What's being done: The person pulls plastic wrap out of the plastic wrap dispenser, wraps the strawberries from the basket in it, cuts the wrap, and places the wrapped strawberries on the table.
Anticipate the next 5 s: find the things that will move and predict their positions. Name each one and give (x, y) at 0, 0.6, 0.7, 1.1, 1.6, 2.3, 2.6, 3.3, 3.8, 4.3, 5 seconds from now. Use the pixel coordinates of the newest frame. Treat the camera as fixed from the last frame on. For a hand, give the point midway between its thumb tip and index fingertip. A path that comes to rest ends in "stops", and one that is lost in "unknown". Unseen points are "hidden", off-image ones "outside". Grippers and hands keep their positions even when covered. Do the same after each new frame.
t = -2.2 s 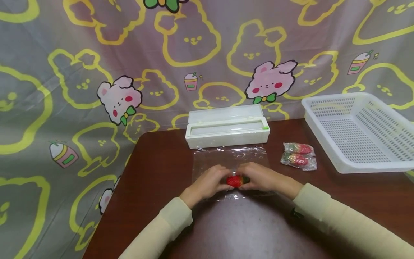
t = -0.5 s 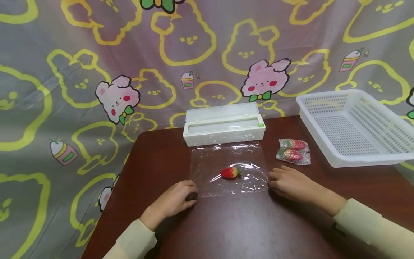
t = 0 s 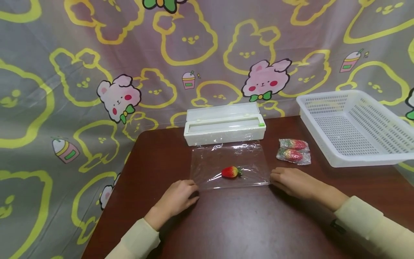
left hand: (198, 195) (196, 188) (195, 186) (196, 178) (199, 173) (197, 175) (196, 174) (193, 171) (219, 173) (199, 175) (217, 179)
right hand: (272, 186) (273, 184) (273, 181) (271, 171) (268, 165) (267, 169) (267, 169) (266, 165) (251, 172) (263, 169) (250, 179)

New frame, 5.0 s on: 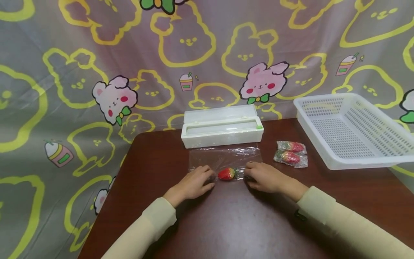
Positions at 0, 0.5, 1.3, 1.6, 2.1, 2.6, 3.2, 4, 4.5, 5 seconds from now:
red strawberry: (227, 174) (227, 174) (227, 174) (228, 174) (228, 174) (229, 174) (229, 171) (227, 164) stops
left hand: (214, 181) (200, 180) (192, 177) (192, 178) (192, 179) (190, 180) (189, 176) (191, 165) (191, 165) (195, 162)
right hand: (248, 181) (259, 178) (261, 175) (261, 175) (261, 175) (260, 173) (263, 171) (262, 164) (260, 160) (254, 152)

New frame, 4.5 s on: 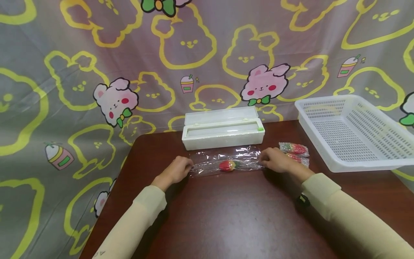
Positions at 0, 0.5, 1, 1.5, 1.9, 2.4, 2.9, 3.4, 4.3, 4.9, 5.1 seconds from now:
red strawberry: (228, 165) (227, 166) (227, 166) (227, 166) (227, 166) (227, 166) (227, 166) (226, 165) (226, 160) (225, 153) (225, 153)
clear plastic wrap sheet: (226, 162) (228, 161) (226, 159) (228, 160) (227, 160) (227, 161) (226, 160) (227, 162) (227, 156) (227, 150) (227, 149)
left hand: (192, 167) (196, 163) (212, 165) (203, 165) (212, 169) (204, 166) (199, 166) (202, 170) (196, 161) (196, 155) (200, 152)
right hand: (261, 163) (255, 154) (246, 166) (253, 163) (250, 169) (253, 164) (255, 163) (256, 169) (259, 160) (256, 150) (252, 148)

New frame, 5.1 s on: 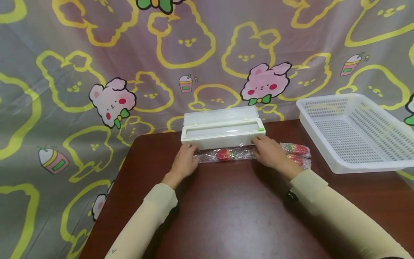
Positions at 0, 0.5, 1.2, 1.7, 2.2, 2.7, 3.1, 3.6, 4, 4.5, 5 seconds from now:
left hand: (199, 153) (209, 157) (194, 159) (187, 162) (216, 156) (230, 155) (260, 134) (265, 132) (262, 130) (245, 134) (186, 138)
right hand: (252, 149) (245, 156) (261, 156) (263, 156) (261, 138) (256, 130) (257, 131) (261, 133) (258, 133) stops

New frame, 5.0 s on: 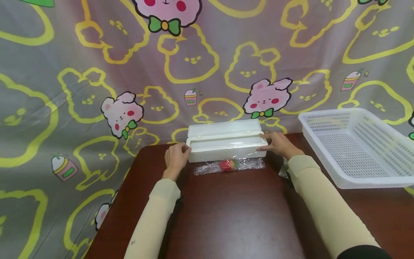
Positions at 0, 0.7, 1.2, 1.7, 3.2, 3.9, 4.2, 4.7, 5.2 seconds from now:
red strawberry: (228, 165) (228, 165) (228, 165) (228, 165) (233, 191) (235, 195) (234, 189) (233, 184) (233, 184)
clear plastic wrap sheet: (229, 166) (229, 166) (229, 166) (230, 165) (233, 186) (234, 188) (234, 186) stops
left hand: (190, 148) (191, 151) (191, 151) (199, 163) (200, 197) (201, 199) (201, 189) (202, 184) (218, 189)
right hand: (259, 142) (258, 143) (259, 142) (263, 144) (275, 193) (273, 196) (273, 190) (270, 182) (254, 190)

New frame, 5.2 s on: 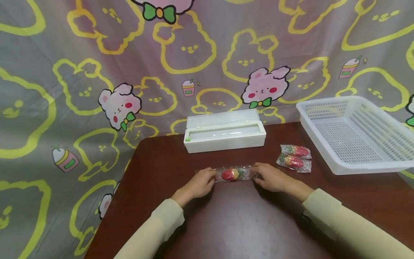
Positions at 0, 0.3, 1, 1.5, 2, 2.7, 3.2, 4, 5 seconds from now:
red strawberry: (231, 174) (231, 175) (231, 175) (231, 174) (229, 170) (228, 167) (229, 167) (229, 168) (222, 165)
clear plastic wrap sheet: (232, 173) (233, 174) (233, 173) (233, 173) (231, 170) (230, 167) (229, 168) (230, 167) (222, 165)
left hand: (216, 179) (203, 181) (208, 178) (204, 178) (201, 173) (209, 171) (210, 173) (200, 176) (216, 166)
right hand: (252, 179) (266, 177) (264, 177) (266, 176) (264, 170) (251, 164) (249, 173) (263, 169) (227, 167)

